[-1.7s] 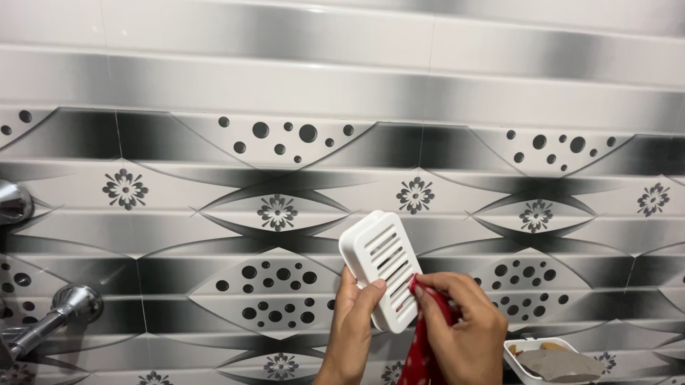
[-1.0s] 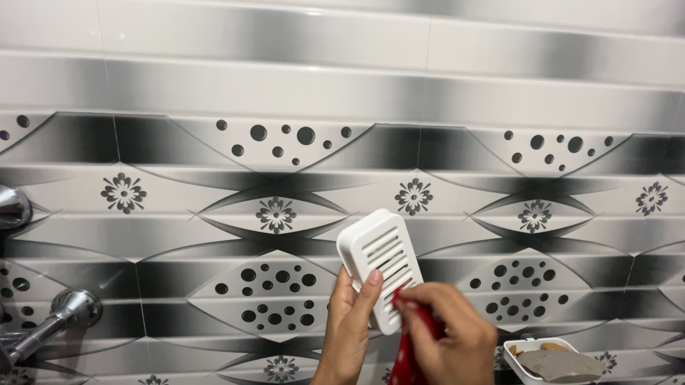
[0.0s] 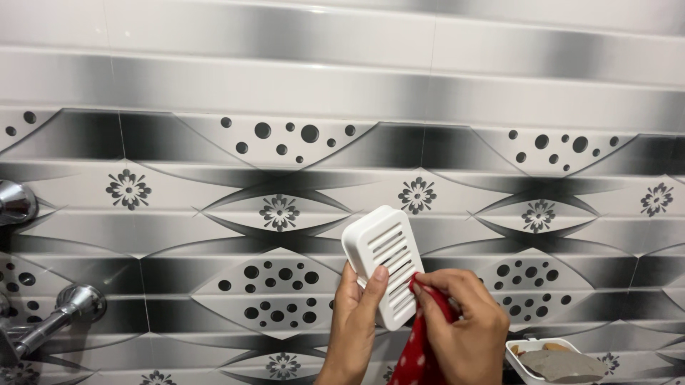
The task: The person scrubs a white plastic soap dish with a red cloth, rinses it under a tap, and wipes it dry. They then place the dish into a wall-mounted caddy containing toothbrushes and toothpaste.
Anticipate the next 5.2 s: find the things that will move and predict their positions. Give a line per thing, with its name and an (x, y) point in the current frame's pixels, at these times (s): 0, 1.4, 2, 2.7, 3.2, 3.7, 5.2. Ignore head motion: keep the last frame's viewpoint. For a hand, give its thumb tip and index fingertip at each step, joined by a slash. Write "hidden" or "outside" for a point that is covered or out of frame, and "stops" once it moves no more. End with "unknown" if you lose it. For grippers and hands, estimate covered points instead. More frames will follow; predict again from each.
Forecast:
white slotted plastic soap dish: (386, 264) (387, 262) (381, 261) (383, 263) (378, 262) (386, 261) (371, 260)
red polka-dot cloth: (418, 340) (411, 337) (416, 338) (426, 338) (409, 346) (418, 344) (396, 346)
left hand: (379, 270)/(386, 254) (377, 267)/(385, 255) (369, 263)/(376, 250) (372, 264)/(380, 250) (369, 264)/(374, 250) (380, 269)/(385, 254) (353, 265)/(361, 250)
right hand: (420, 290)/(424, 276) (398, 310)/(399, 292) (415, 295)/(414, 284) (426, 296)/(429, 282) (419, 308)/(411, 289) (419, 300)/(435, 283) (396, 319)/(395, 303)

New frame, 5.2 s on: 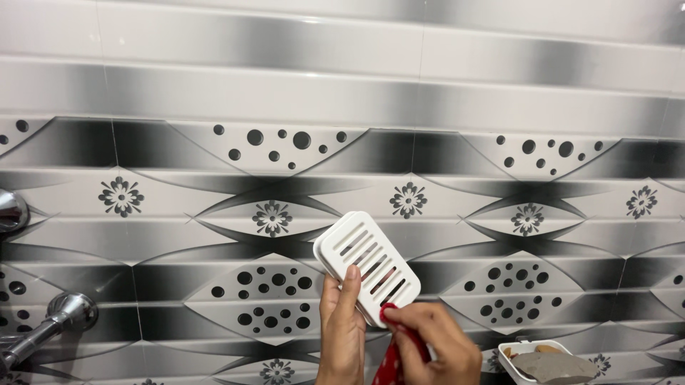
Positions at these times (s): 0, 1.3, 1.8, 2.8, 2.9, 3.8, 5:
white slotted plastic soap dish: (368, 265) (372, 269) (376, 282) (387, 337) (387, 355) outside outside
red polka-dot cloth: (393, 351) (379, 360) (375, 362) (414, 359) (413, 371) outside outside
left hand: (350, 270)/(358, 255) (336, 268)/(369, 264) (343, 277)/(373, 273) (375, 320)/(388, 320) (377, 336)/(385, 335) outside outside
right hand: (393, 323)/(392, 308) (379, 334)/(370, 320) (377, 325)/(367, 309) (410, 334)/(408, 319) (407, 352)/(407, 334) outside outside

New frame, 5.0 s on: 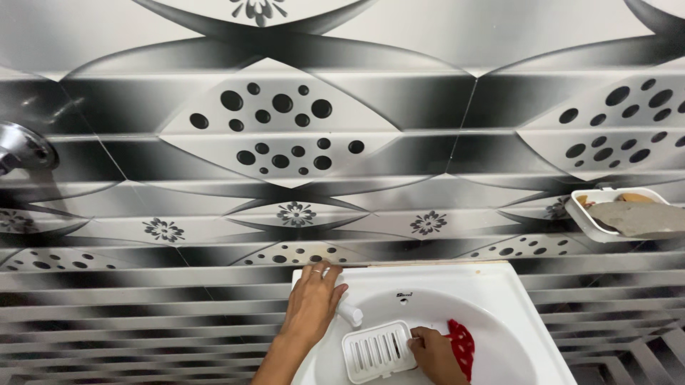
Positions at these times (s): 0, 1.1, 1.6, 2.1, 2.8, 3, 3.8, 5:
white slotted plastic soap dish: (379, 351) (387, 347) (388, 350) (394, 345) (411, 347) (391, 343) (382, 345) (386, 345)
white plastic tap with knob: (340, 302) (336, 308) (338, 310) (328, 286) stops
left hand: (344, 285)/(337, 267) (340, 277)/(326, 279) (347, 274)/(321, 276) (361, 356)/(348, 343) (368, 353)/(373, 342) (366, 348)/(374, 341) (363, 346)/(371, 341) (368, 349)/(372, 347)
right hand: (411, 341)/(411, 336) (422, 345)/(426, 339) (421, 348)/(427, 342) (428, 351)/(433, 345) (389, 365)/(371, 341) (391, 367)/(368, 353) (387, 356)/(370, 333) (390, 358)/(373, 337)

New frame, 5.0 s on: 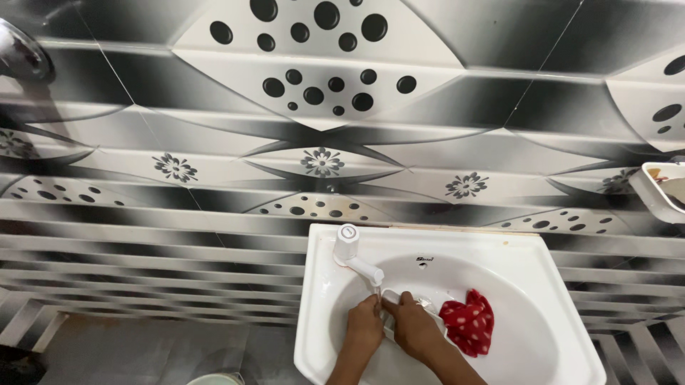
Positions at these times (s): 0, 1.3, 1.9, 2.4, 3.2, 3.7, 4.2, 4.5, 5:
white slotted plastic soap dish: (396, 310) (395, 310) (391, 310) (392, 312) (407, 325) (386, 313) (387, 313) (386, 310) (380, 304)
left hand: (377, 312)/(381, 311) (380, 307)/(376, 290) (375, 306)/(372, 290) (374, 304)/(372, 288) (387, 316)/(375, 300) (379, 323)/(380, 305) (380, 318)/(371, 310) stops
right hand: (399, 324)/(384, 301) (410, 330)/(398, 301) (405, 327)/(396, 299) (398, 324)/(385, 305) (424, 310)/(424, 303) (407, 313)/(395, 297) (415, 327)/(397, 296) (406, 331)/(385, 297) (406, 341)/(376, 314)

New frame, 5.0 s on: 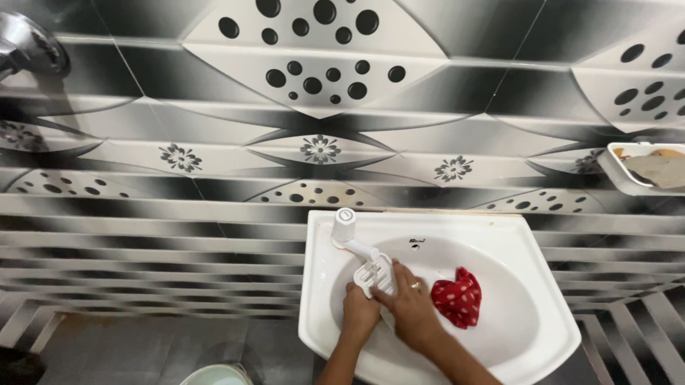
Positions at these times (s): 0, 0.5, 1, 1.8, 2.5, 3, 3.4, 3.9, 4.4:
left hand: (376, 294)/(368, 287) (371, 294)/(360, 285) (370, 290)/(364, 289) (374, 282)/(367, 284) (369, 283)/(364, 285) (371, 278)/(369, 278) (369, 280)/(367, 279) (371, 293)/(372, 278) (369, 297)/(368, 283)
right hand: (402, 312)/(373, 291) (398, 304)/(382, 276) (393, 313)/(397, 277) (394, 310)/(379, 288) (393, 310)/(382, 279) (390, 308)/(373, 281) (394, 315)/(375, 287) (404, 313)/(395, 281) (398, 319)/(379, 287)

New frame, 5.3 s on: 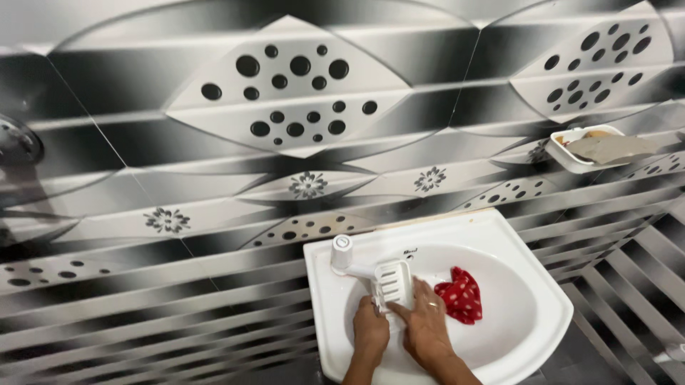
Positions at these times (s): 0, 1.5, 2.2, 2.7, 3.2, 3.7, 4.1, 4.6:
white slotted plastic soap dish: (393, 289) (385, 283) (397, 283) (399, 289) (397, 286) (397, 288) (404, 295) (409, 297)
left hand: (379, 314)/(377, 300) (375, 312)/(368, 295) (379, 308)/(368, 301) (381, 314)/(375, 312) (386, 323)/(381, 317) (381, 313)/(383, 315) (381, 309)/(386, 319) (383, 313)/(389, 311)
right hand: (413, 325)/(387, 302) (407, 325)/(383, 299) (411, 312)/(404, 299) (418, 316)/(409, 301) (415, 327)/(384, 303) (420, 320)/(408, 314) (409, 329)/(383, 315) (397, 332)/(383, 310)

